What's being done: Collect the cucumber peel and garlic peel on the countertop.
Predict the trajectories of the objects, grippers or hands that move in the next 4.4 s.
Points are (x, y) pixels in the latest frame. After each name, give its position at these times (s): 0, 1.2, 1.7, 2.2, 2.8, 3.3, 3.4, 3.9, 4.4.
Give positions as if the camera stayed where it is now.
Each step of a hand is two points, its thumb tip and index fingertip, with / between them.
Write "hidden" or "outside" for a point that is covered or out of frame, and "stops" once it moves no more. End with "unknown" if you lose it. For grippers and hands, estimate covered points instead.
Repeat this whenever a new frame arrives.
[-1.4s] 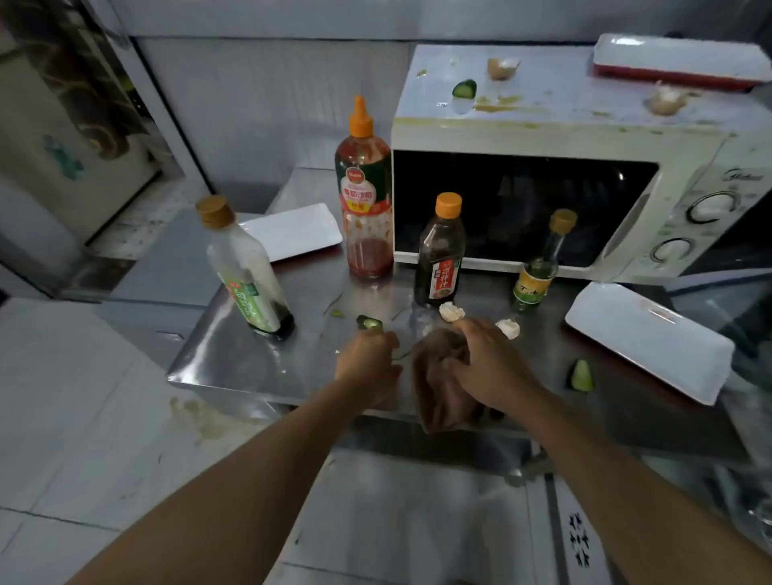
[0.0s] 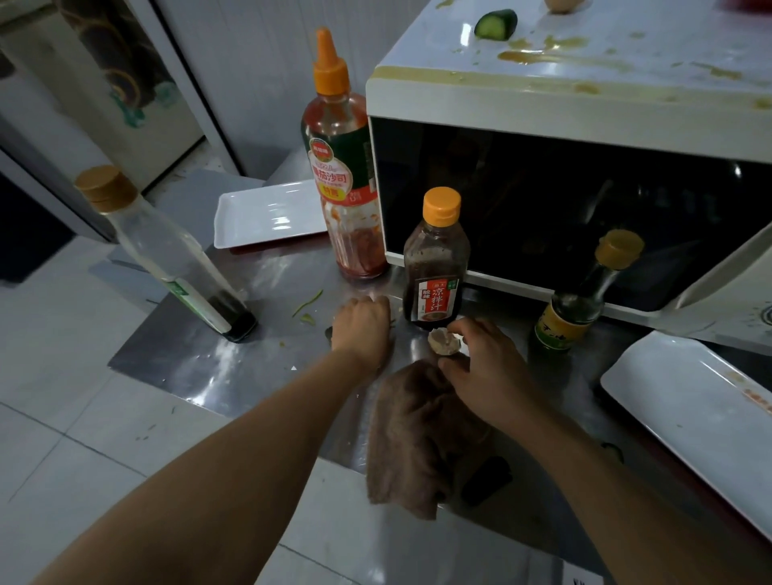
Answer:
thin green vegetable strip: (306, 303) (316, 295) (317, 296) hidden hidden hidden (319, 315) (354, 336) (350, 338)
small green peel scrap: (306, 318) hidden (312, 319) (314, 295) hidden hidden hidden hidden hidden
dark cucumber wedge with pale cut face: (329, 334) (329, 334) (329, 334) (329, 334) (329, 334) (329, 334) (329, 334) (338, 349) (339, 345)
left hand: (385, 319)/(379, 308) (299, 306)/(308, 307) (307, 320)/(314, 315) (305, 295)/(311, 293) (310, 300)/(311, 293) (304, 313)/(312, 310) (299, 316)/(311, 313) (334, 333)/(344, 331) (339, 336)/(350, 333)
right hand: (439, 351)/(444, 321) (368, 338)/(373, 307) (365, 333)/(374, 304) (362, 331)/(370, 304) (363, 334)/(370, 309) (364, 344)/(371, 313) (364, 345)/(371, 313) (379, 352)/(391, 322) (399, 361)/(410, 330)

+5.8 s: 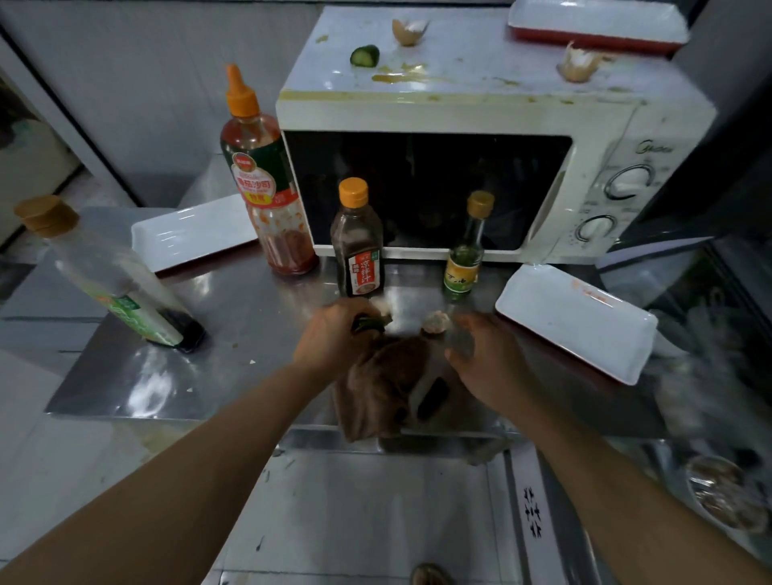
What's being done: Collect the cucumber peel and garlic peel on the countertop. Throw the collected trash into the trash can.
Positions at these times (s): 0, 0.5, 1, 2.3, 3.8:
dark cucumber wedge with pale cut face: (368, 322) (409, 341) (408, 349) (379, 380) (322, 135)
light green cucumber chunk: (511, 365) (511, 365) (495, 365) (437, 387) (496, 129)
long dark cucumber piece: (433, 398) (433, 398) (433, 398) (430, 402) (458, 144)
left hand: (373, 332)/(378, 317) (415, 347)/(418, 332) (411, 353)/(412, 337) (385, 386)/(388, 369) (340, 137)/(340, 101)
right hand: (447, 347)/(455, 317) (493, 379)/(514, 335) (494, 374)/(489, 343) (435, 409)/(426, 381) (464, 150)/(467, 123)

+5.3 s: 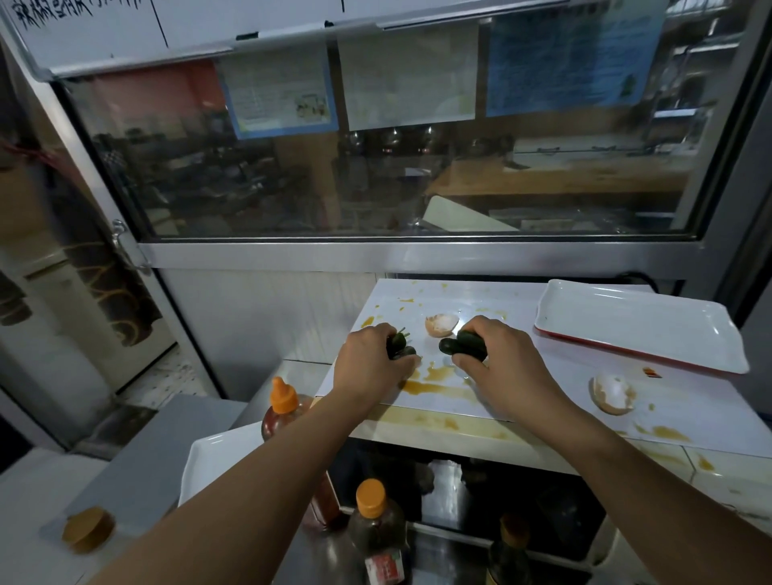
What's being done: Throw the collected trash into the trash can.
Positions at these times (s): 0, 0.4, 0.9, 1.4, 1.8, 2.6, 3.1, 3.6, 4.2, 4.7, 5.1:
dark cucumber wedge with pale cut face: (396, 343) (398, 344) (396, 336) (396, 338) (384, 374) hidden hidden hidden hidden hidden hidden
light green cucumber chunk: (472, 344) (472, 345) (467, 342) (476, 345) (495, 412) hidden hidden hidden hidden hidden hidden
long dark cucumber piece: (451, 346) (451, 346) (447, 344) (453, 347) (462, 411) hidden hidden hidden hidden hidden hidden
round-ended cucumber stub: (405, 352) (406, 356) (404, 349) (404, 354) (392, 397) hidden hidden hidden hidden hidden hidden
left hand: (415, 351)/(396, 343) (412, 358)/(399, 337) (412, 355)/(402, 332) (414, 359)/(403, 331) (398, 410)/(395, 372) unknown
right hand: (452, 348)/(459, 335) (451, 349)/(458, 336) (448, 346)/(455, 333) (457, 352)/(463, 335) (463, 425)/(479, 397) unknown

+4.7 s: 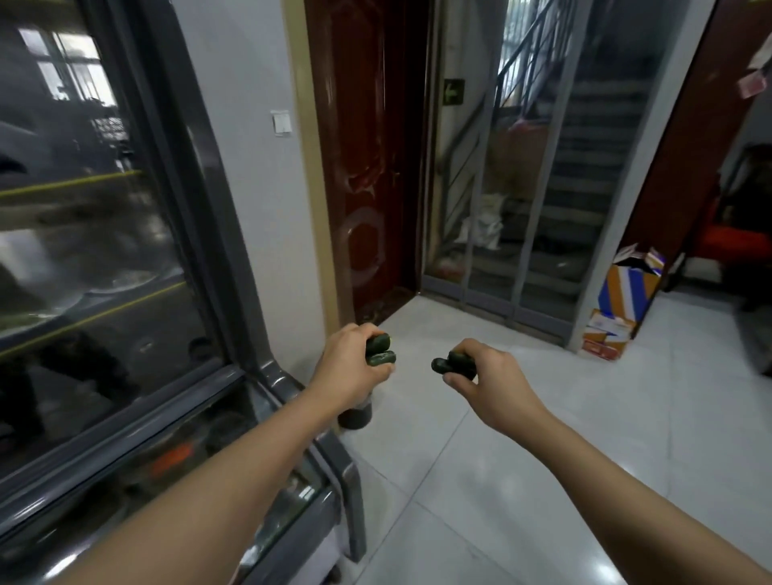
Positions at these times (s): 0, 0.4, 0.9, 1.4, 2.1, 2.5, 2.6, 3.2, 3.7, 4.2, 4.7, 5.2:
dark cucumber wedge with pale cut face: (378, 344) (446, 285) (439, 242) (428, 221) (382, 234) (354, 252) (349, 258) (349, 286) (353, 348) (352, 389) hidden hidden
light green cucumber chunk: (462, 363) (515, 289) (487, 241) (460, 215) (399, 224) (362, 242) (356, 248) (343, 279) (345, 334) (348, 379) hidden hidden
long dark cucumber piece: (443, 365) (503, 292) (477, 244) (455, 217) (396, 227) (361, 246) (355, 252) (345, 282) (347, 338) (350, 382) hidden hidden
round-ended cucumber stub: (381, 358) (450, 295) (443, 249) (432, 226) (387, 237) (360, 253) (355, 259) (353, 286) (356, 347) (356, 387) hidden hidden
left hand: (394, 362)/(388, 334) (461, 295)/(453, 279) (450, 247)/(443, 236) (439, 226)/(429, 218) (390, 235)/(380, 233) (362, 251)/(352, 250) (357, 257)/(346, 256) (353, 282)/(344, 286) (357, 344)/(349, 349) (357, 385)/(348, 390) (358, 385)/(348, 389) (361, 345)/(351, 351)
right hand: (446, 368)/(451, 356) (505, 292)/(507, 286) (479, 240)/(479, 237) (455, 217)/(454, 214) (397, 226)/(394, 225) (363, 245)/(360, 245) (357, 250)/(353, 250) (347, 280)/(342, 282) (349, 336)/(345, 337) (351, 380)/(347, 381) (358, 379)/(346, 383) (363, 336)/(350, 341)

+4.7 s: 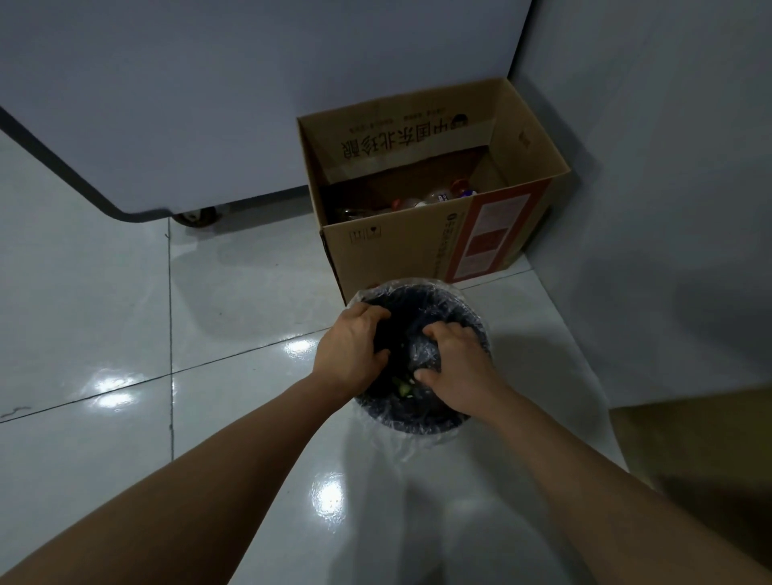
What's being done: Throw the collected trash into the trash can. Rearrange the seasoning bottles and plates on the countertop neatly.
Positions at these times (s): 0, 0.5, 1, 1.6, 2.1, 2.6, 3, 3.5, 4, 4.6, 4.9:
left hand: (386, 349)/(387, 310) (327, 249)/(325, 176) unknown
right hand: (415, 367)/(424, 324) (412, 302)/(417, 212) unknown

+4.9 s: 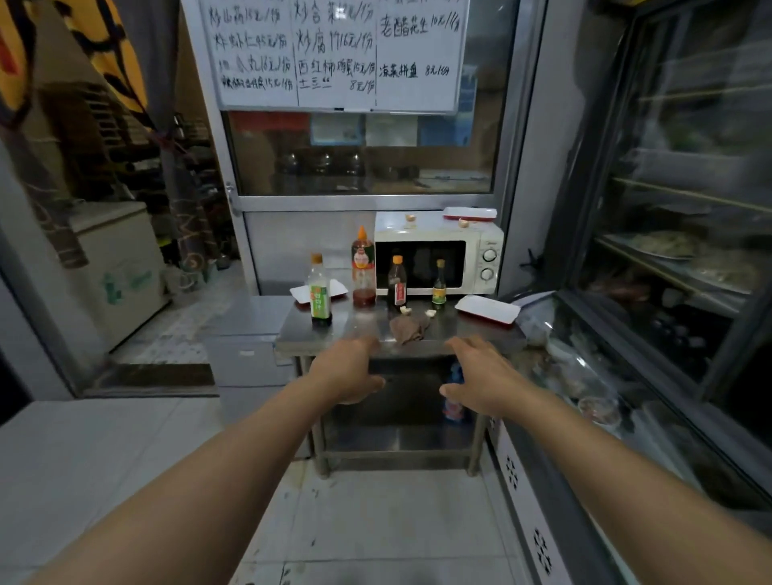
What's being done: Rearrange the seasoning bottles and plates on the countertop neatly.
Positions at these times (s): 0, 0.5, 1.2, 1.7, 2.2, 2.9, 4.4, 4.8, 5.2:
broken eggshell half: (405, 310) (405, 310) (405, 310) (405, 310) (405, 310) (407, 311) (432, 226) (433, 218) (431, 218)
pale broken eggshell half: (431, 314) (431, 314) (431, 314) (431, 314) (433, 311) (437, 308) (471, 219) (462, 216) (459, 222)
left hand: (385, 376)/(382, 346) (404, 314)/(398, 293) (411, 295)/(404, 286) (411, 307)/(402, 298) (410, 316)/(400, 309) (414, 310)/(401, 307) (438, 228)/(431, 220) (437, 219)/(430, 211) (436, 218)/(429, 211)
right hand: (439, 384)/(443, 339) (439, 308)/(441, 286) (441, 295)/(443, 286) (428, 305)/(431, 298) (422, 314)/(426, 311) (435, 311)/(433, 306) (465, 222)/(468, 214) (458, 219)/(457, 213) (456, 225)/(456, 224)

